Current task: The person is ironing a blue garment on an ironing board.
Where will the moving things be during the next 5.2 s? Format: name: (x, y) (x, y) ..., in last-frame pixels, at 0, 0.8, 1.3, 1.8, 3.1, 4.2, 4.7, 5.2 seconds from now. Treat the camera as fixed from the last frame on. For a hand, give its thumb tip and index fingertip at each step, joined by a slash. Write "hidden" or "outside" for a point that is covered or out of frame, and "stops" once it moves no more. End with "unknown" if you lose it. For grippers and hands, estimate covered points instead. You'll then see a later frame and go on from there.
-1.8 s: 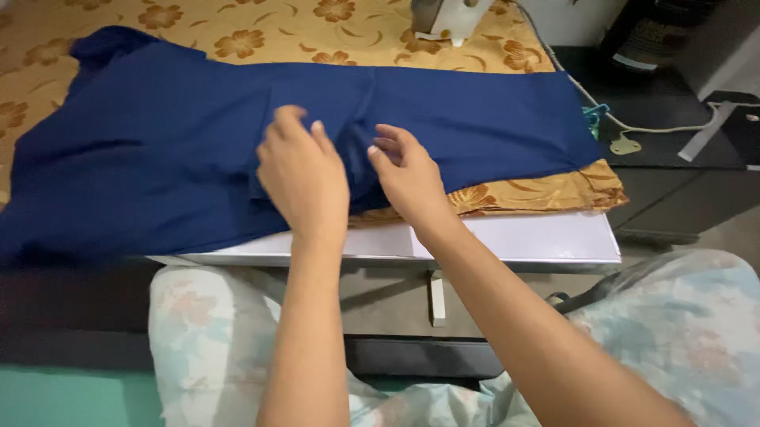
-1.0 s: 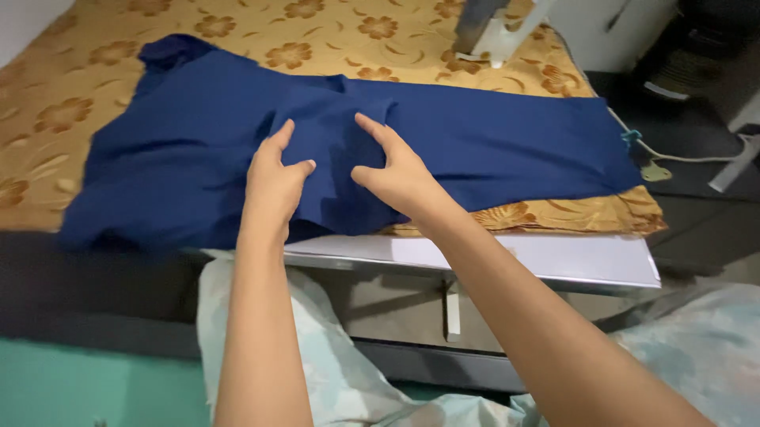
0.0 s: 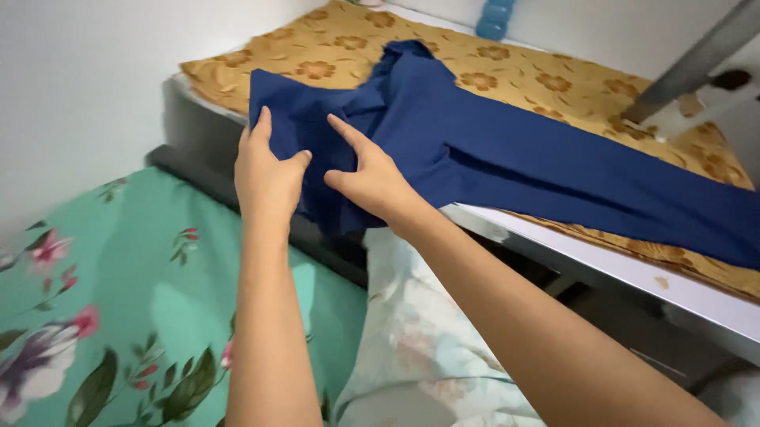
navy blue trousers: (457, 142) (439, 148) (445, 147) (448, 144) (422, 140) (487, 167) (459, 167) (459, 167)
left hand: (306, 156)/(261, 108) (189, 187)/(161, 181) (339, 147)/(311, 143) (338, 128)/(308, 132) (352, 115)/(321, 112) (426, 134)/(395, 112) (350, 117)/(341, 114) (244, 109)/(252, 108)
right hand: (331, 179)/(333, 114) (235, 238)/(226, 203) (390, 186)/(392, 168) (392, 174)/(415, 157) (438, 167)/(440, 156) (524, 161)/(576, 155) (509, 173)/(521, 146) (524, 172)/(541, 144)

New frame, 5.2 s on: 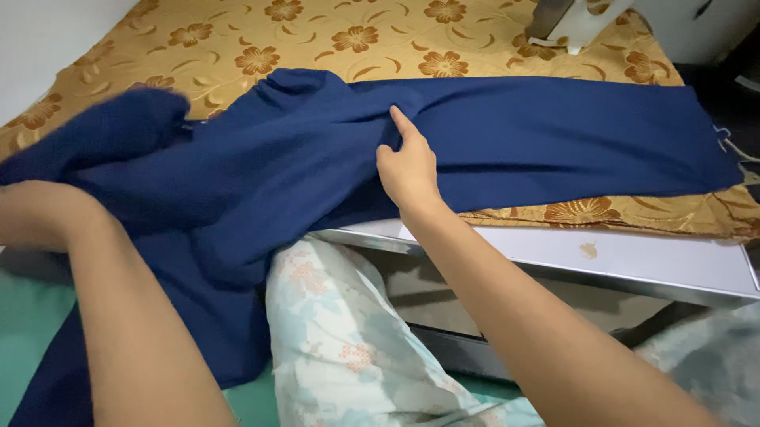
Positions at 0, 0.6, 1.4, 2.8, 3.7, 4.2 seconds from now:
navy blue trousers: (321, 160) (352, 161) (338, 158) (355, 157) (353, 171) (344, 158)
left hand: outside/(13, 175) (360, 121)/(351, 84) (263, 56)/(251, 46) (262, 38)/(254, 31) (287, 66)/(284, 66) (257, 39)/(255, 39)
right hand: (387, 150)/(398, 106) (425, 141)/(433, 106) (415, 96)/(416, 77) (661, 105)/(689, 109) (533, 92)/(535, 82) (538, 86)/(536, 96)

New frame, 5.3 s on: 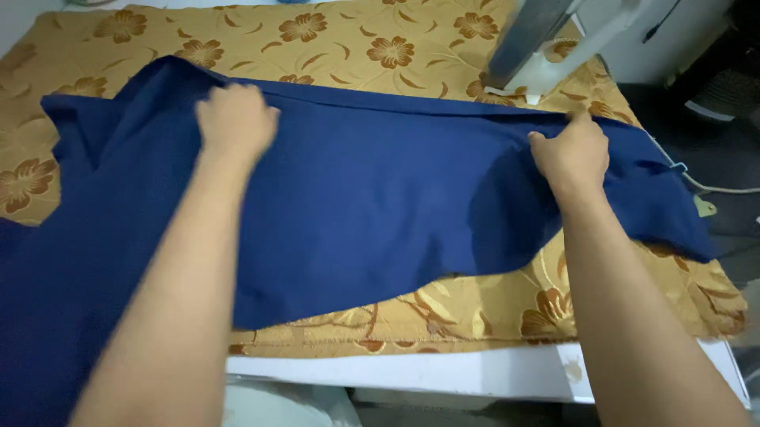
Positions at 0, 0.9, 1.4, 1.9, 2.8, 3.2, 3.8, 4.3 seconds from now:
navy blue trousers: (291, 208) (307, 213) (309, 225) (298, 237) (300, 238) (307, 238) (307, 232) (314, 238)
left hand: (277, 112)/(250, 98) (559, 268)/(533, 237) (550, 269)/(532, 242) (536, 262)/(522, 238) (535, 261)/(523, 239) (535, 261)/(524, 240) (537, 265)/(527, 243) (551, 272)/(534, 246)
right hand: (534, 138)/(580, 123) (606, 244)/(620, 220) (600, 242)/(608, 229) (604, 245)/(604, 228) (602, 243)/(607, 229) (598, 243)/(602, 229) (605, 239)/(609, 229) (657, 235)/(662, 232)

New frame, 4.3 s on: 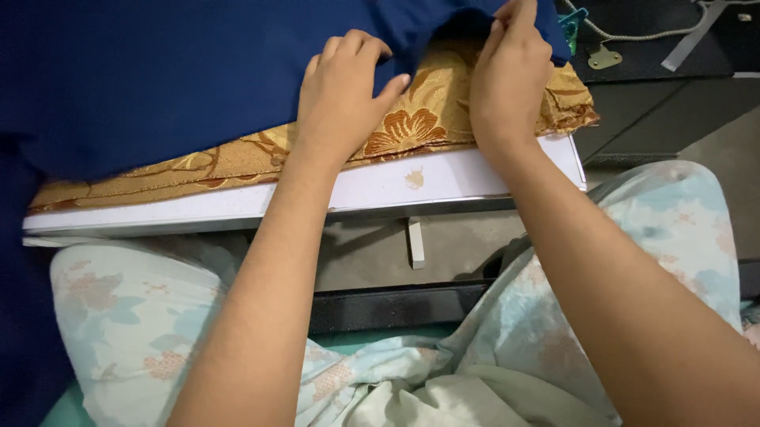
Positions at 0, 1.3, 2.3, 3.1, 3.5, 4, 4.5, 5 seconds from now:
navy blue trousers: (166, 71) (159, 67) (120, 48) (160, 76) stops
left hand: (404, 79)/(383, 55) (387, 112)/(379, 88) (238, 97)/(213, 102) (332, 64)/(303, 31) (339, 61)/(300, 32) (334, 72)/(305, 42) stops
right hand: (496, 23)/(500, 19) (402, 98)/(401, 73) (352, 68)/(354, 61) (374, 71)/(385, 29) (384, 68)/(399, 29) (384, 73)/(398, 35) stops

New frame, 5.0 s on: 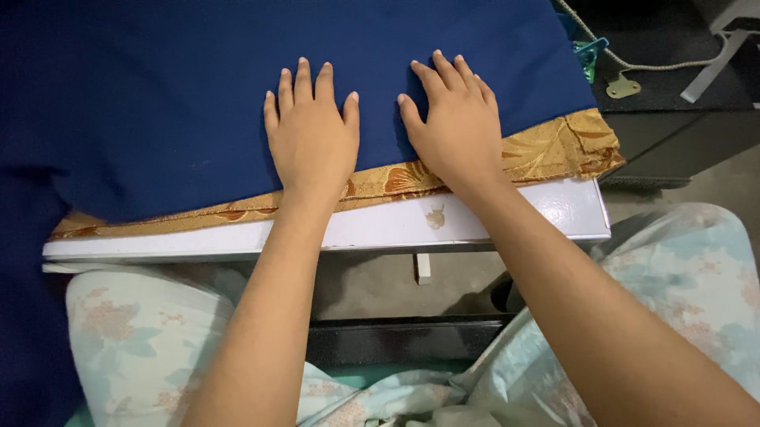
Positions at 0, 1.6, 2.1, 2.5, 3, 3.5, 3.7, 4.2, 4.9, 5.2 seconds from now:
white electric iron: hidden outside outside (426, 11) (431, 59) (401, 65) (399, 66) (396, 69) (398, 67) (399, 58)
left hand: (351, 97)/(323, 66) (357, 62)/(330, 37) (344, 56)/(320, 31) (231, 100)/(207, 78) (211, 124)/(179, 100) (181, 126)/(157, 101) (173, 124)/(151, 100) (170, 125)/(153, 101) (174, 126)/(155, 101) (170, 121)/(152, 96)
right hand: (403, 98)/(420, 60) outside unknown

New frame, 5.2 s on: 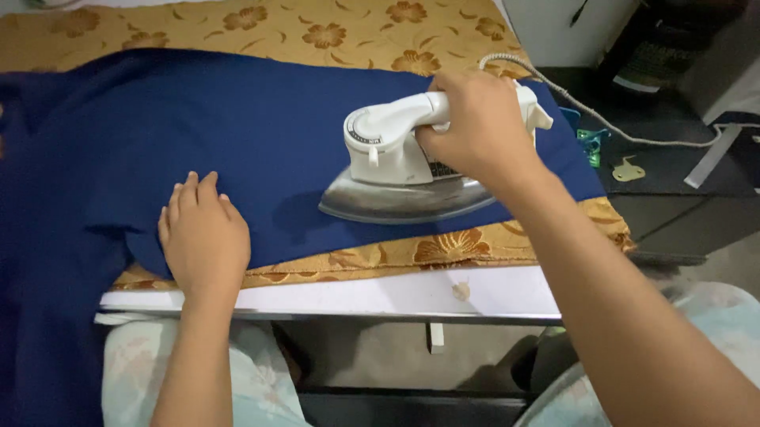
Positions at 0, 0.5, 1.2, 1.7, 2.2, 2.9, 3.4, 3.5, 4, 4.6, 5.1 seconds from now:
navy blue trousers: (214, 154) (214, 154) (214, 154) (214, 154) (214, 154) (198, 156) (197, 157) (196, 151) (188, 155) (167, 158) (137, 164)
white electric iron: (427, 157) (427, 153) (427, 156) (424, 160) (415, 158) (380, 160) (378, 163) (375, 162) (369, 168) (313, 168) (297, 162)
left hand: (220, 196)/(206, 173) (221, 195)/(207, 174) (225, 197)/(210, 175) (224, 198)/(209, 176) (186, 205)/(189, 189) (180, 215)/(181, 227) (131, 203)/(169, 226) (133, 200)/(172, 216) (109, 218)/(100, 233) (106, 222)/(92, 249) (41, 194)/(70, 223)
right hand: (424, 133)/(432, 106) (386, 152)/(394, 102) (375, 165)/(403, 108) (345, 139)/(414, 104) (355, 108)/(422, 116) (327, 169)/(373, 112) (329, 175)/(371, 104) (328, 175)/(369, 103) (316, 180)/(359, 110) (265, 166)/(291, 113) (224, 167)/(278, 115)

